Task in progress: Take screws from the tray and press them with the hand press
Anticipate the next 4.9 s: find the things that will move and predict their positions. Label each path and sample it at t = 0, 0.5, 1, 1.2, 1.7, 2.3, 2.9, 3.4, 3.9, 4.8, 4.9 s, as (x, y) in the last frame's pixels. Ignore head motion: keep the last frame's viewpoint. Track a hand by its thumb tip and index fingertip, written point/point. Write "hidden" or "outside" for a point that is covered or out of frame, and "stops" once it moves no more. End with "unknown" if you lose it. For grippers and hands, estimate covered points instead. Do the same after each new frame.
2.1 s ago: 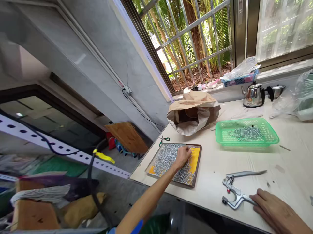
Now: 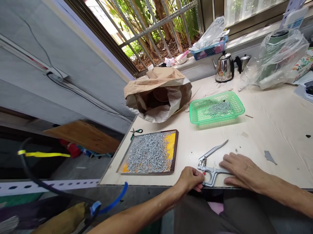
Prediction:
silver metal hand press pliers: (211, 170) (212, 169) (212, 169) (221, 167) (224, 162) (209, 158) (207, 160) (209, 161) (209, 161) (211, 167) (212, 168)
left hand: (206, 178)/(203, 180) (204, 178)/(203, 181) (203, 174)/(201, 177) (218, 177)/(219, 156) (221, 165)/(221, 163) (246, 189)/(241, 172) (180, 154)/(186, 156) (170, 145)/(174, 147) (198, 164)/(198, 166) (206, 176)/(202, 179) (208, 176)/(202, 178)
right hand: (226, 176)/(222, 167) (228, 176)/(218, 148) (229, 174)/(226, 160) (230, 175)/(224, 159) (232, 161)/(232, 168) (223, 142)/(221, 144) (197, 124)/(192, 125) (223, 164)/(221, 165) (229, 163)/(225, 171) (225, 174)/(216, 151) (226, 174)/(216, 146)

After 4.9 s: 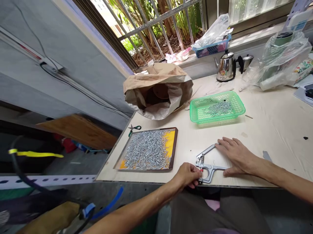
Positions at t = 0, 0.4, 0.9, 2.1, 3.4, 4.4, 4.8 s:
silver metal hand press pliers: (210, 166) (213, 166) (219, 160) hidden (210, 162) (207, 165) (207, 165)
left hand: (206, 174)/(200, 177) (209, 170)/(207, 161) (218, 164)/(217, 161) (177, 165)/(184, 160) (187, 165)/(190, 164) (202, 169)/(198, 171) (201, 172)/(198, 175)
right hand: (225, 173)/(215, 145) (223, 170)/(219, 155) (227, 161)/(227, 165) unknown

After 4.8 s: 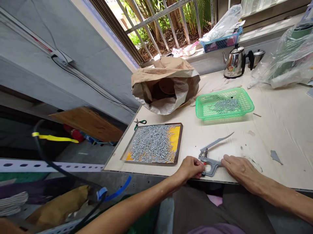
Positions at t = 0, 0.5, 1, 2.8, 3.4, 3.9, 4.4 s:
silver metal hand press pliers: (212, 162) (211, 163) (211, 164) (210, 153) (226, 153) (226, 153) (222, 154)
left hand: (206, 168)/(203, 170) (206, 172)/(203, 174) (207, 172)/(202, 174) (231, 161)/(236, 155) (184, 137)/(187, 140) (170, 131)/(170, 130) (188, 143)/(190, 142)
right hand: (232, 166)/(225, 170) (229, 167)/(224, 169) (225, 167)/(218, 142) unknown

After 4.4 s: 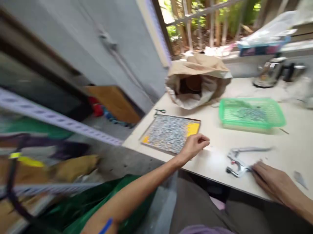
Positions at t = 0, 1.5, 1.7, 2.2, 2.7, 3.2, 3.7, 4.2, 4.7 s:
silver metal hand press pliers: (241, 163) (239, 171) (239, 172) (240, 172) (250, 175) (246, 165) (233, 168) (238, 163) (243, 166)
left hand: (211, 142)/(212, 142) (229, 174)/(229, 177) (228, 174)/(228, 177) (231, 169)/(229, 168) (251, 181)/(251, 164) (250, 173)/(254, 168) (267, 195)/(267, 184) (259, 188)/(262, 182) (190, 132)/(192, 135)
right hand: (260, 179)/(255, 179) (253, 181)/(249, 152) (253, 181)/(249, 153) (255, 181)/(253, 163) (259, 183)/(256, 166) (259, 175)/(256, 160) (239, 159)/(234, 161) (241, 129)/(238, 130) (261, 164)/(252, 159)

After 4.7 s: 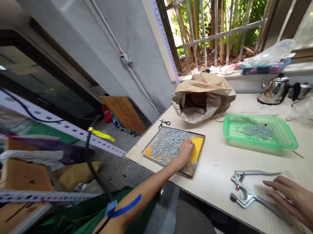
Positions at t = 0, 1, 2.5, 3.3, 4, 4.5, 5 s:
silver metal hand press pliers: (248, 192) (247, 193) (245, 193) (262, 194) (243, 191) (237, 191) (240, 188)
left hand: (191, 146)/(192, 149) (242, 193)/(233, 191) (233, 198)/(232, 205) (263, 199)/(258, 194) outside/(283, 215) (194, 154)/(196, 154) (193, 141)/(193, 142)
right hand: (269, 190)/(259, 184) (277, 208)/(277, 220) (263, 206)/(260, 181) (274, 200)/(273, 206) (269, 172)/(266, 177) (225, 172)/(221, 180) (261, 157)/(253, 150)

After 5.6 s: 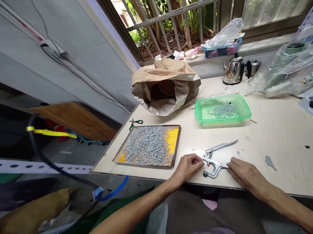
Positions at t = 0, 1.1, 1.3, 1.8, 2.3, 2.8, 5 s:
silver metal hand press pliers: (216, 163) (215, 168) (215, 168) (215, 168) (223, 166) (226, 161) (214, 162)
left hand: (202, 163)/(203, 165) (214, 178)/(205, 180) (213, 177)/(204, 179) (215, 176)/(205, 179) (223, 178)/(223, 155) (226, 163)/(223, 162) (169, 135)/(172, 137)
right hand: (231, 166)/(230, 173) (228, 174)/(221, 152) (230, 175)/(220, 146) (230, 172)/(222, 151) (232, 173)/(225, 155) (233, 162)/(231, 166) (227, 167)/(225, 168)

